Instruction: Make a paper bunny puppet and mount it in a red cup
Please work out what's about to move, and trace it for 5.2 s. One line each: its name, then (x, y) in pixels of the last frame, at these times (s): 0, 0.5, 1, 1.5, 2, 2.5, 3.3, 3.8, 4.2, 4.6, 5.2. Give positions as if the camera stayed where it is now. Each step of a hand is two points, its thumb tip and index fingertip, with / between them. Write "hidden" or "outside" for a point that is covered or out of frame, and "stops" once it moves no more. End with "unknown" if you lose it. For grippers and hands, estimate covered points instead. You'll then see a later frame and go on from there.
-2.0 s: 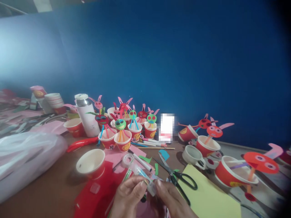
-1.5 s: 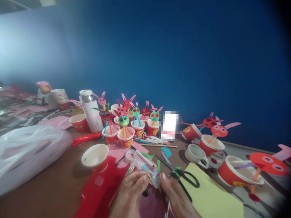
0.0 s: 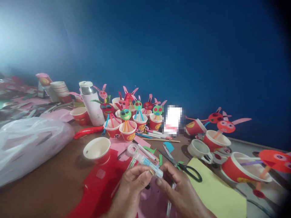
white glue stick: (150, 165) (151, 164) (151, 166) (171, 154) (166, 169) (167, 169) (163, 175) (166, 180) (174, 178) (167, 179) (168, 180)
small yellow paper mouth cutout: (152, 172) (153, 173) (154, 174) (146, 160) (148, 165) (151, 168) (149, 165) (149, 164) (149, 164) (154, 170) hidden
left hand: (152, 172)/(154, 174) (153, 172)/(155, 175) (154, 174)/(155, 176) (146, 159)/(147, 168) (145, 164)/(148, 159) (153, 168)/(154, 165) (144, 164)/(151, 162) (150, 166)/(153, 175) (147, 163)/(151, 167) (146, 168)/(152, 166) (151, 169)/(158, 169)
right hand: (156, 180)/(161, 185) (159, 175)/(160, 184) (156, 175)/(155, 181) (176, 158)/(173, 154) (170, 176)/(170, 169) (172, 177)/(171, 168) (168, 184)/(165, 173) (167, 185)/(160, 172) (170, 182)/(169, 172) (167, 185)/(162, 173) (166, 185)/(164, 171)

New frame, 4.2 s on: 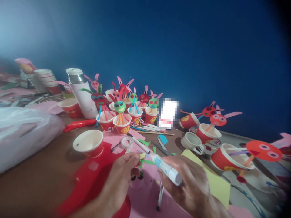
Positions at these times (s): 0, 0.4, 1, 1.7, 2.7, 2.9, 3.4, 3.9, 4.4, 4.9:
white glue stick: (166, 169) (159, 170) (160, 170) (161, 167) (160, 168) (160, 167) (158, 167) (161, 167) (170, 164) (168, 163)
small yellow paper mouth cutout: (142, 156) (147, 161) hidden hidden hidden hidden (146, 158) (145, 160) (146, 162) (150, 169)
left hand: (140, 155)/(144, 158) (139, 159)/(146, 157) (144, 161)/(151, 160) (146, 163)/(149, 157) (151, 168)/(154, 167) (147, 167)/(152, 163) (146, 160)/(152, 159) (142, 156)/(145, 158) (143, 160)/(144, 162) (148, 163)/(152, 164)
right hand: (163, 173)/(162, 163) (159, 175)/(155, 165) (158, 175)/(156, 162) (160, 171)/(158, 161) (159, 172)/(156, 161) (160, 171)/(157, 162) (159, 173)/(155, 162) (161, 171)/(158, 162) (164, 165)/(162, 167) (156, 167)/(158, 172)

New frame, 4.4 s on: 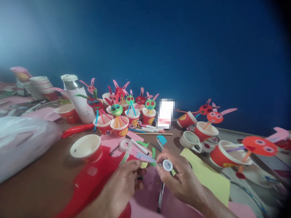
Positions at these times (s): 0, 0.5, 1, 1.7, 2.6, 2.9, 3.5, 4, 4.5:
white glue stick: (167, 165) (166, 164) (169, 160) (177, 153) (172, 158) (169, 161) (168, 167) (172, 163) (168, 170)
small yellow paper mouth cutout: (144, 165) (148, 171) (149, 169) (159, 158) (154, 163) (150, 164) (150, 169) (151, 167) (146, 169)
left hand: (141, 162)/(142, 165) (145, 166)/(150, 166) (146, 165)/(150, 167) (143, 161)/(148, 165) (83, 183)/(80, 179) (131, 182)/(139, 180) (145, 172)/(151, 172) (144, 168)/(145, 169) (143, 165)/(142, 170)
right hand: (161, 166)/(159, 169) (153, 169)/(156, 174) (158, 164)/(157, 168) (164, 156)/(168, 163) (158, 160)/(163, 167) (155, 163)/(159, 169) (154, 168)/(158, 175) (157, 160)/(158, 169) (150, 173)/(153, 177)

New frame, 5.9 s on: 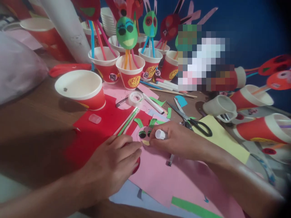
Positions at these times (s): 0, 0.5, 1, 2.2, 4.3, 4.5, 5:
white glue stick: (161, 135) (159, 139) (157, 143) (164, 143) (161, 141) (174, 138) (169, 170)
left hand: (134, 159)/(143, 156) (132, 156)/(143, 154) (133, 155)/(144, 154) (133, 156)/(141, 155) (142, 166)/(148, 150) (143, 168)/(148, 150) (143, 165)/(148, 150)
right hand: (153, 139)/(156, 148) (156, 141)/(162, 148) (151, 141)/(152, 146) (159, 140)/(155, 145) (160, 138)/(160, 144) (164, 133)/(157, 133) (167, 155)/(155, 156)

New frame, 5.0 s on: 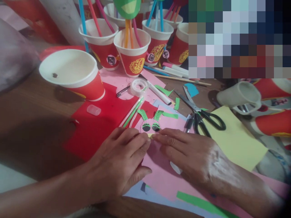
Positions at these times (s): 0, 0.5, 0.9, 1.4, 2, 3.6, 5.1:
white glue stick: (176, 167) (181, 168) (175, 167) (177, 166) (178, 164) hidden (171, 132)
small yellow paper mouth cutout: (150, 136) (152, 136) (150, 135) (151, 135) (151, 135) (159, 139) hidden
left hand: (147, 160)/(152, 144) (146, 163)/(150, 149) (138, 159)/(147, 145) (142, 160)/(148, 147) (152, 163)/(152, 144) outside (175, 140)/(168, 127)

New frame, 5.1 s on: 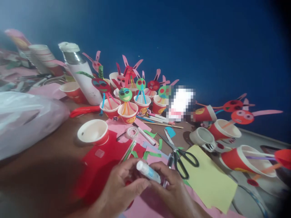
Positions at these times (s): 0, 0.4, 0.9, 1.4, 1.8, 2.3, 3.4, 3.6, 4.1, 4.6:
white glue stick: (150, 173) (146, 176) (143, 171) (140, 170) (142, 168) stops
left hand: (149, 179)/(148, 169) (149, 180)/(146, 175) (143, 172)/(139, 171) (143, 173)/(139, 171) (142, 170)/(138, 169) (142, 170)/(140, 168) (144, 172)/(141, 167) (142, 170)/(140, 166) stops
right hand: (146, 181)/(146, 175) (152, 190)/(143, 178) (148, 184)/(150, 177) unknown

